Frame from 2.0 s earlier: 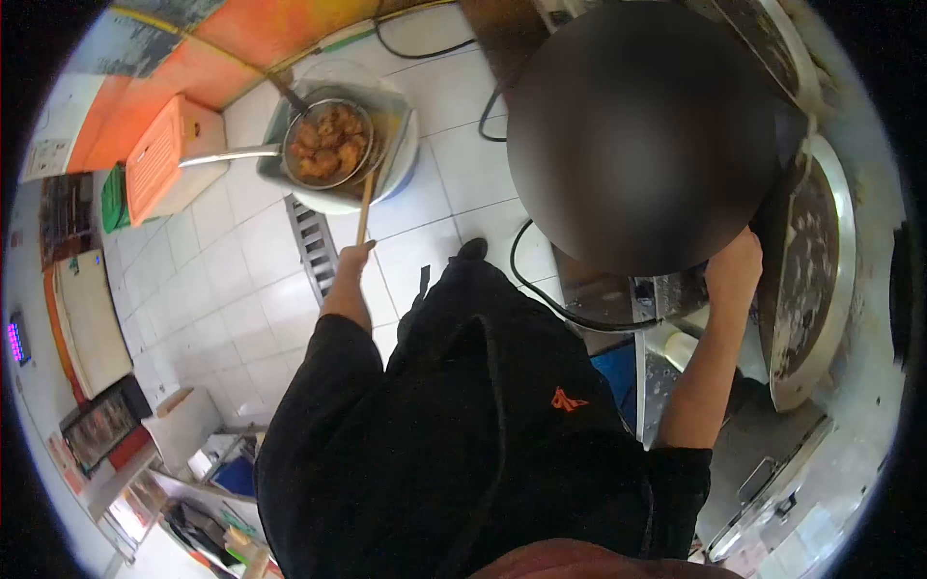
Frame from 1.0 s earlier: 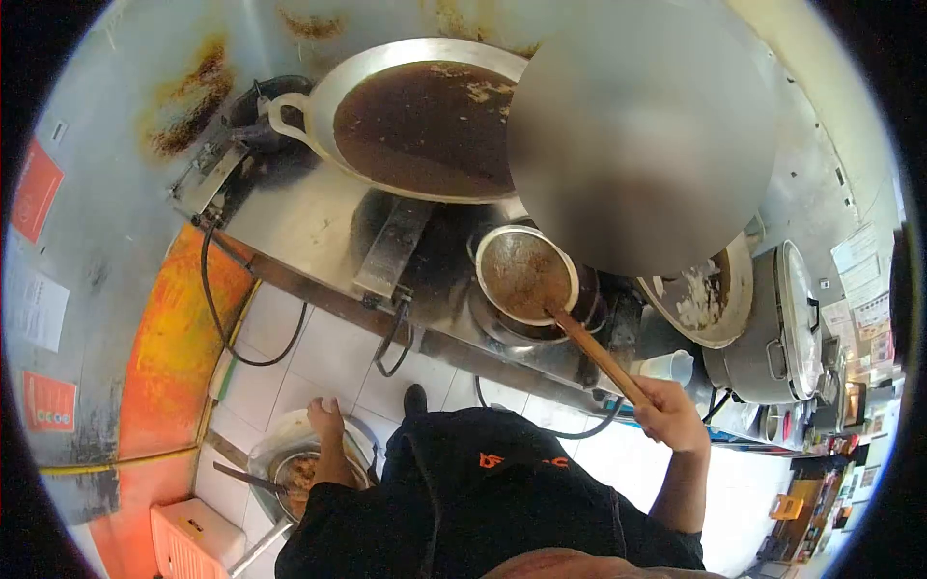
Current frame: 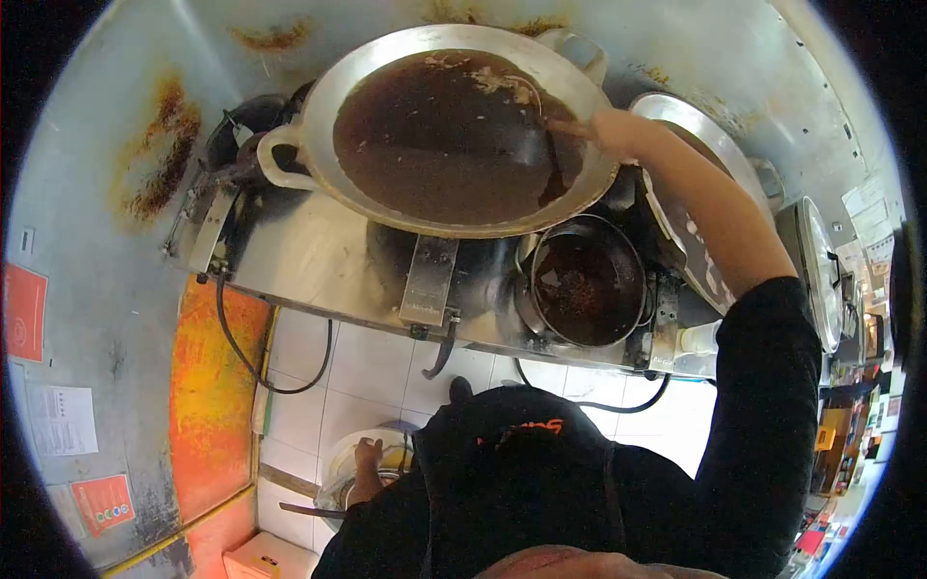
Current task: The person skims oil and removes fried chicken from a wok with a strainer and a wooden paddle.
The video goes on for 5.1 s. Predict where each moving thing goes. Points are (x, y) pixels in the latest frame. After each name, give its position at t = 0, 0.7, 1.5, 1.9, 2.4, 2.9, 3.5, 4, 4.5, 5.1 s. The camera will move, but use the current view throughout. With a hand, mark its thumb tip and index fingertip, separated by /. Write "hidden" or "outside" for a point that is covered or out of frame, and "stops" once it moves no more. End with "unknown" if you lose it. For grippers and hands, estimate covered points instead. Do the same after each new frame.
mesh strainer with wooden handle: (545, 123) (425, 150) (416, 167) (515, 206) (639, 291) (640, 308) (642, 298) (606, 239) (566, 99) (438, 122)
left hand: (382, 440)/(371, 441) (383, 421)/(374, 423) (383, 420)/(374, 419) (382, 416)/(373, 418) (385, 397)/(376, 398) (388, 392)/(379, 393) (388, 400)/(380, 403) (388, 410)/(379, 412) (385, 412)/(376, 414) (385, 425)/(378, 428)
right hand: (599, 141)/(597, 138) (501, 172)/(500, 164) (527, 196)/(506, 178) (639, 276)/(619, 249) (675, 393)/(677, 365) (680, 392)/(680, 367) (668, 391)/(673, 367) (679, 363)/(665, 347) (593, 126)/(592, 124) (491, 145)/(493, 142)

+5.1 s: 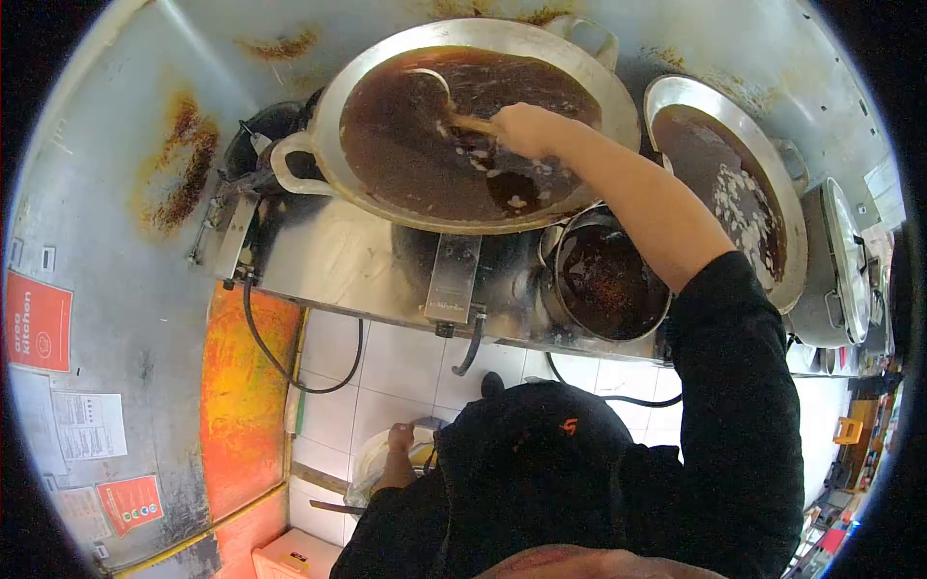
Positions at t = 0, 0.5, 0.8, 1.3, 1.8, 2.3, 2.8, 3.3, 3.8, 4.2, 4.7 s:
mesh strainer with wooden handle: (450, 119) (413, 149) (439, 170) (564, 207) (660, 287) (652, 308) (627, 308) (596, 77) (516, 133) (430, 143) (408, 141)
left hand: (415, 423)/(408, 426) (418, 408)/(408, 409) (423, 411)/(411, 409) (418, 403)/(409, 406) (417, 394)/(408, 396) (424, 384)/(414, 386) (423, 386)/(413, 389) (429, 397)/(418, 396) (427, 412)/(419, 413) stops
right hand: (506, 138)/(508, 135) (504, 175)/(500, 168) (549, 198)/(534, 187) (680, 283)/(659, 255) (716, 388)/(716, 357) (690, 397)/(690, 369) (684, 414)/(678, 388) (641, 121)/(641, 120) (570, 151)/(568, 146) (512, 162)/(509, 160) (512, 155)/(495, 146)

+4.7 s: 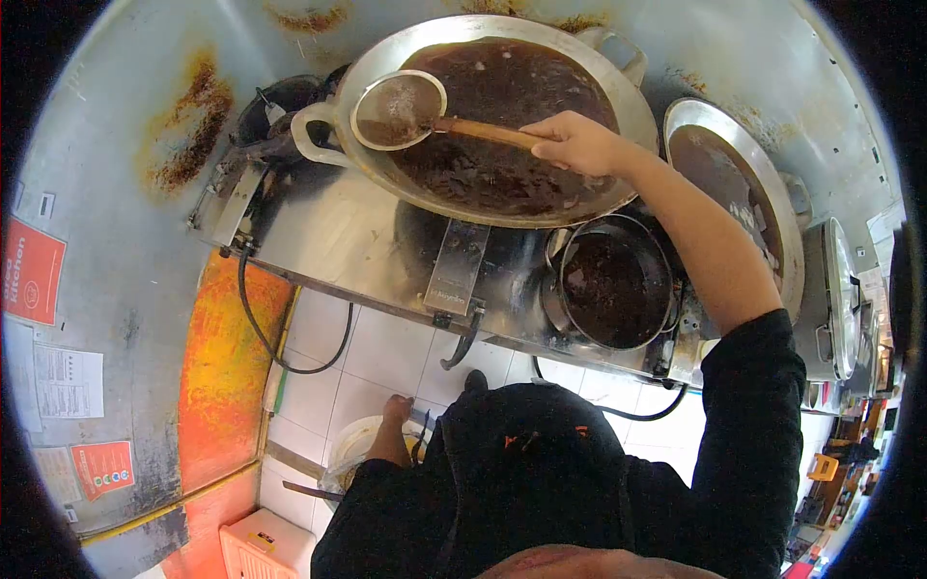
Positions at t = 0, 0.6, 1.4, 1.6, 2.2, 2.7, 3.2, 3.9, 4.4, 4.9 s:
mesh strainer with wooden handle: (436, 124) (587, 131) (657, 314) (647, 322) (617, 68) (585, 120) (532, 146) (465, 151) (492, 162) (630, 215)
left hand: (412, 399)/(403, 400) (416, 398)/(407, 400) (421, 373)/(411, 370) (417, 382)/(407, 379) (414, 381)/(405, 381) (421, 419)/(412, 414) (410, 411)/(411, 409) (412, 410)/(404, 406) (413, 400)/(405, 399) (412, 393)/(402, 394)
right hand: (537, 152)/(520, 141) (710, 247)/(702, 211) (675, 399)/(681, 377) (677, 409)/(677, 391) (700, 139)/(688, 113) (657, 133)/(651, 129) (593, 159)/(591, 155) (571, 177)/(551, 168) (610, 196)/(587, 182) (719, 316)/(706, 290)

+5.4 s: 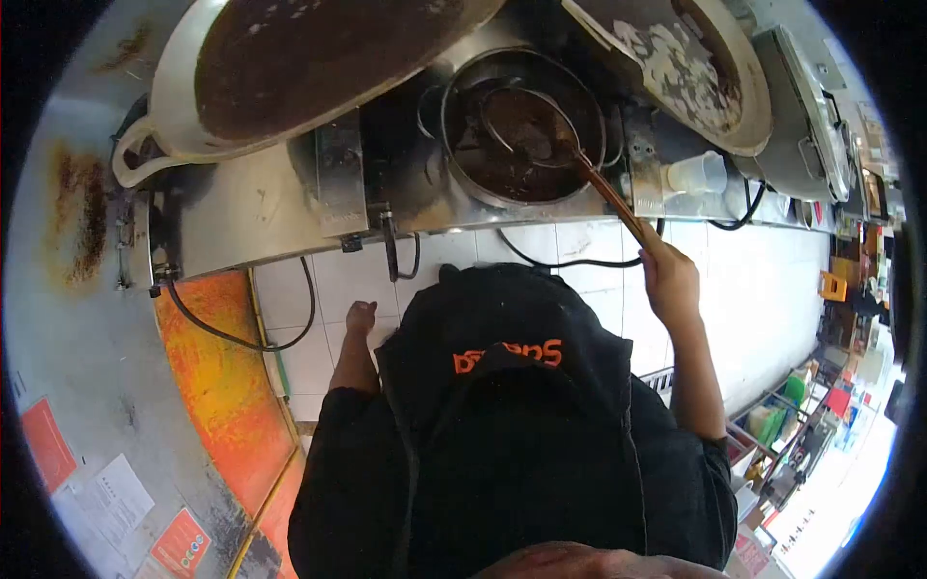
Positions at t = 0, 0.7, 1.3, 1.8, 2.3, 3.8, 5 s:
mesh strainer with wooden handle: (569, 152) (574, 156) (566, 176) outside outside (225, 82) (578, 144)
left hand: (377, 303)/(368, 307) (384, 302)/(375, 305) (377, 307)/(367, 309) (386, 313)/(378, 315) (389, 328)/(381, 331) (387, 317)/(379, 321) (389, 298)/(379, 300)
right hand: (649, 255)/(649, 223) (639, 255)/(635, 225) (623, 282)/(617, 261) (595, 49)/(585, 41) outside (371, 21)/(349, 14) (661, 241)/(655, 211)

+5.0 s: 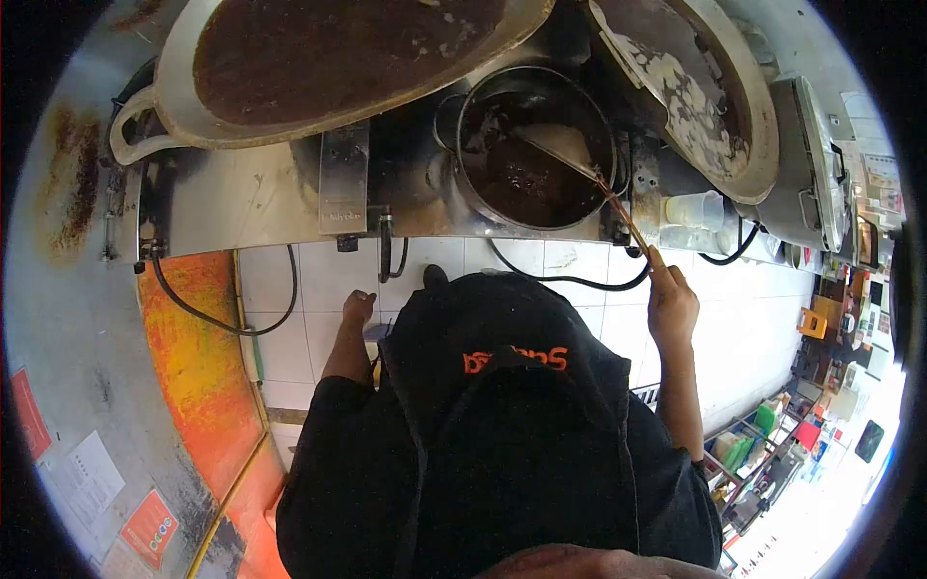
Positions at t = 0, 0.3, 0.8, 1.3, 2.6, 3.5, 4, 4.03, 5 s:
mesh strainer with wooden handle: (589, 174) (602, 186) (549, 28) outside (259, 59) outside outside (355, 4) (237, 56)
left hand: (375, 297)/(365, 297) (375, 301)/(364, 304) (392, 322)/(383, 320) (384, 330)/(375, 333) (383, 339)/(371, 339) (379, 331)/(369, 332) (380, 337)/(376, 339) (383, 339)/(375, 338) (382, 327)/(373, 328)
right hand: (656, 279)/(656, 250) (640, 294)/(641, 270) (703, 245)/(686, 219) outside (431, 14)/(396, 1) outside outside outside (396, 14)/(367, 2)

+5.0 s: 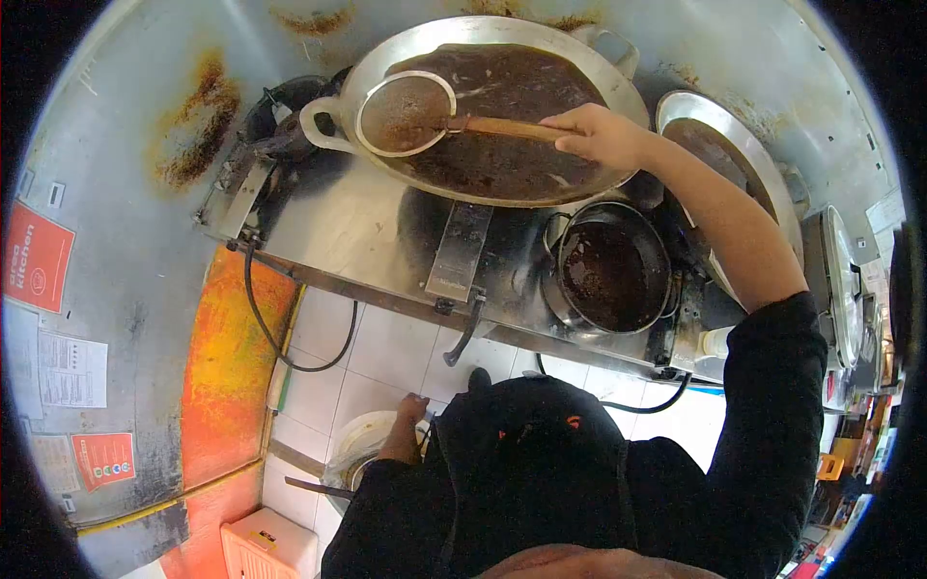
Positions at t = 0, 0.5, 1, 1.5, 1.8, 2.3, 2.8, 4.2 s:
mesh strainer with wooden handle: (449, 123) (501, 36) (680, 213) (637, 290) (643, 296) (637, 306) hidden (429, 100)
left hand: (429, 400)/(419, 400) (426, 406)/(415, 404) (424, 403)/(413, 402) (428, 385)/(419, 384) (429, 379)/(419, 378) (427, 385)/(416, 383) stops
right hand: (562, 145)/(542, 128) (612, 100)/(597, 82) (741, 340)/(748, 310) (678, 379)/(681, 357) (677, 385)/(682, 363) (687, 407)/(678, 392) (668, 119)/(671, 111) (524, 113)/(513, 107)

